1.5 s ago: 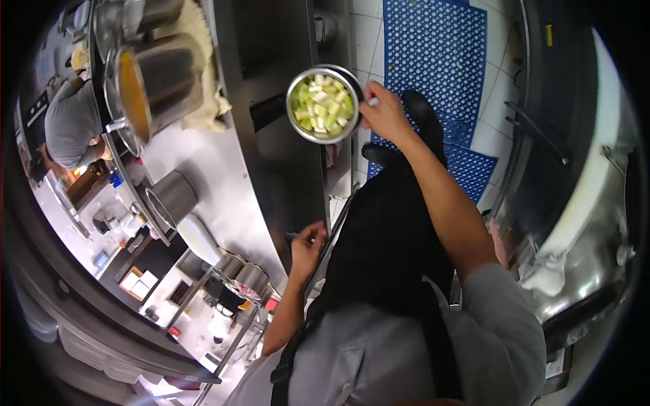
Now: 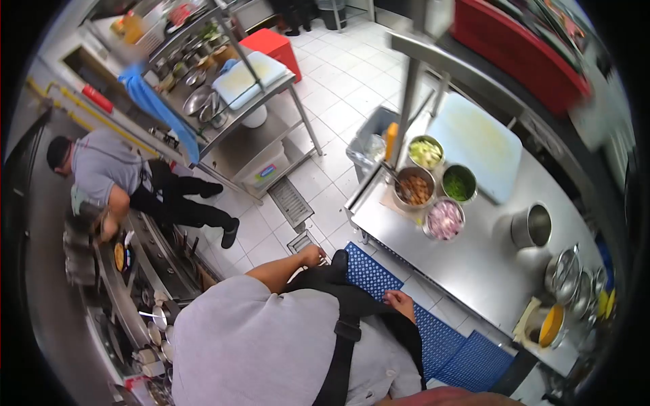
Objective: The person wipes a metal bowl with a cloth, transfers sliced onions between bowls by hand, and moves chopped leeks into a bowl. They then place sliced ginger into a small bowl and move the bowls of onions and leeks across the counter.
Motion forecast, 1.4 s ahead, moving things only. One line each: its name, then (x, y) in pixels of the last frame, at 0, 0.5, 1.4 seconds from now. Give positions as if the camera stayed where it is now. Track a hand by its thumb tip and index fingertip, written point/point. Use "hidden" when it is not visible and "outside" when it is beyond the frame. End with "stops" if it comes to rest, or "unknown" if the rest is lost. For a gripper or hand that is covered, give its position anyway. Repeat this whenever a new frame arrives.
left hand: (321, 264)/(323, 257) (303, 225)/(302, 230) (296, 70)/(299, 69)
right hand: (389, 295)/(386, 293) (325, 187)/(321, 186) (356, 131)/(357, 134)

